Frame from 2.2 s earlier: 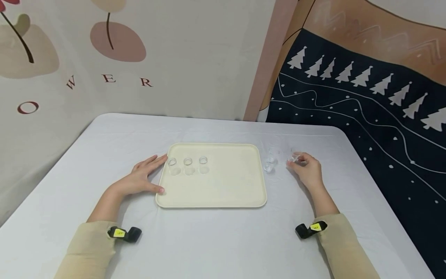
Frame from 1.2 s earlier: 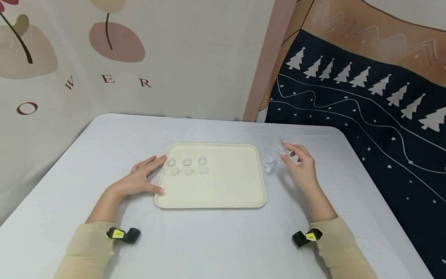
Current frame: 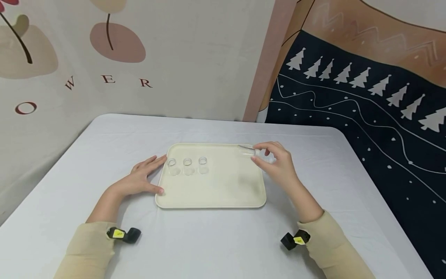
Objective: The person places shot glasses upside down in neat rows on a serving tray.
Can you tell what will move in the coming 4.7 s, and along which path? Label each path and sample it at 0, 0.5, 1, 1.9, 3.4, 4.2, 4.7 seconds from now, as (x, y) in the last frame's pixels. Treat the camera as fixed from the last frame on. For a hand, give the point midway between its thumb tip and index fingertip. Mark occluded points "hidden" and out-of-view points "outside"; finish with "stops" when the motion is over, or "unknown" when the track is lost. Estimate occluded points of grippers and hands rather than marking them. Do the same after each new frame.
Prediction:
clear shot glass: (247, 151) (238, 156) (225, 160) (219, 165) stops
right hand: (247, 153) (231, 152) (217, 155) (210, 161) (239, 160) (264, 158) (270, 161)

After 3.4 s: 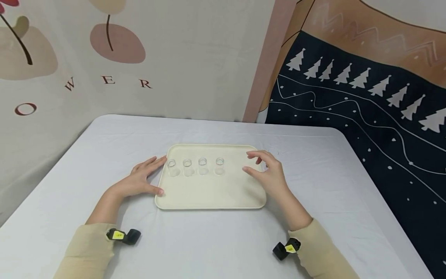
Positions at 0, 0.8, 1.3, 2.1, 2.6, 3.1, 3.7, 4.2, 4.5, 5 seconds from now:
right hand: (239, 161) (264, 159) (270, 162) (264, 169) (262, 170) (263, 170) (263, 169) (262, 169) (262, 170) (259, 166)

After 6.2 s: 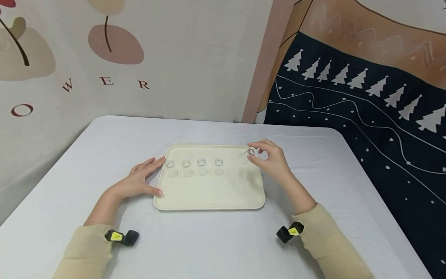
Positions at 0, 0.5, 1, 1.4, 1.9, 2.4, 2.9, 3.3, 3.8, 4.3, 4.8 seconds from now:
clear shot glass: (247, 156) (240, 161) (236, 165) stops
right hand: (242, 151) (234, 154) (228, 159) (226, 162) (226, 162) (235, 156) (253, 154) (263, 151) (268, 153) (266, 158) (265, 160)

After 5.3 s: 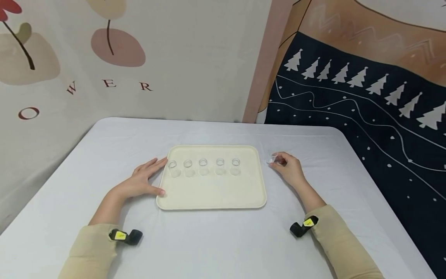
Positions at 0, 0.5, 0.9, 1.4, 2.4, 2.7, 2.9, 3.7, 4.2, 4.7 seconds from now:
clear shot glass: (271, 157) (272, 157) (271, 155) (269, 154) (264, 154) (261, 157) (259, 159) (253, 164) stops
right hand: (265, 160) (266, 161) (266, 160) (266, 156) (262, 152) (260, 153) (256, 154) (247, 158) (245, 161) (245, 163)

